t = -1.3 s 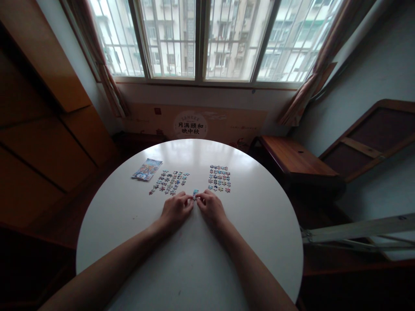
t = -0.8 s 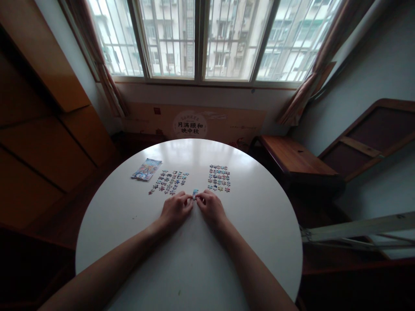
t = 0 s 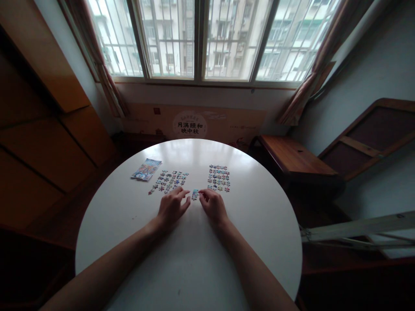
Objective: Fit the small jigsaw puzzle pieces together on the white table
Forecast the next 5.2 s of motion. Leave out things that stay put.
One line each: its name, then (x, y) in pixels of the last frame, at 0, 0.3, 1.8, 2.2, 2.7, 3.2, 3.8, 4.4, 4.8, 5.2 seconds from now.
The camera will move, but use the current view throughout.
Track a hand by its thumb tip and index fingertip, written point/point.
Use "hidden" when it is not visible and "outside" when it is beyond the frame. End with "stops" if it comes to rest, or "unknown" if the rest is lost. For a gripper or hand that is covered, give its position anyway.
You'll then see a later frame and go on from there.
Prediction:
left hand: (188, 197)/(189, 192) (171, 185)/(170, 180) (179, 191)/(178, 184) (180, 189)/(179, 185) (175, 186)/(174, 185) (172, 188)/(171, 187) (172, 190)/(170, 193) (173, 191)/(171, 195) (170, 193)/(169, 192) (167, 194)/(167, 196)

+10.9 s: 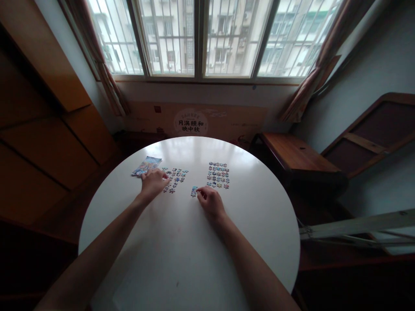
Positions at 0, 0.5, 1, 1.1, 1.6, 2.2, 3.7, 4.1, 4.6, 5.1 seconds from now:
single small jigsaw piece: hidden (169, 174) (170, 175) (170, 174) (177, 181) (187, 191) (190, 195) stops
left hand: (170, 179)/(167, 179) (171, 179)/(169, 180) (172, 179)/(169, 180) (172, 179)/(169, 180) (172, 177)/(171, 178) (184, 192)/(185, 194) (189, 198)/(191, 189) (191, 200)/(194, 190) (189, 199)/(193, 189) (190, 199)/(192, 194)
right hand: (199, 193)/(195, 193) (200, 193)/(195, 192) (200, 193)/(195, 192) (199, 193)/(196, 192) (200, 193)/(196, 192) (196, 191)/(193, 191) (192, 195)/(191, 193) (191, 195)/(193, 200) (193, 194)/(194, 199) (195, 192)/(196, 197)

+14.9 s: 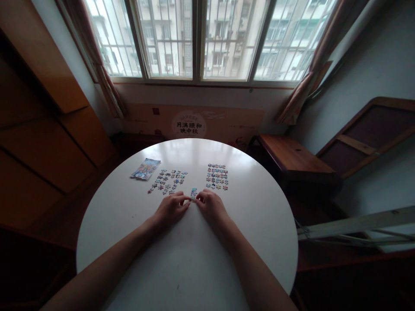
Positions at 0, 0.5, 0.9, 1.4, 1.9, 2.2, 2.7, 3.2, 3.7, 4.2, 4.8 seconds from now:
left hand: (189, 203)/(193, 201) (189, 203)/(193, 201) (189, 203)/(194, 201) (189, 203)/(194, 201) (188, 203)/(193, 199) (188, 203)/(193, 202) (189, 202)/(194, 199) (188, 202)/(192, 196) (187, 199)/(187, 197) stops
right hand: (197, 200)/(196, 201) (197, 201)/(195, 202) (197, 200)/(194, 200) (196, 201)/(194, 200) (195, 199)/(194, 199) (195, 199)/(193, 199) (195, 199)/(191, 197) stops

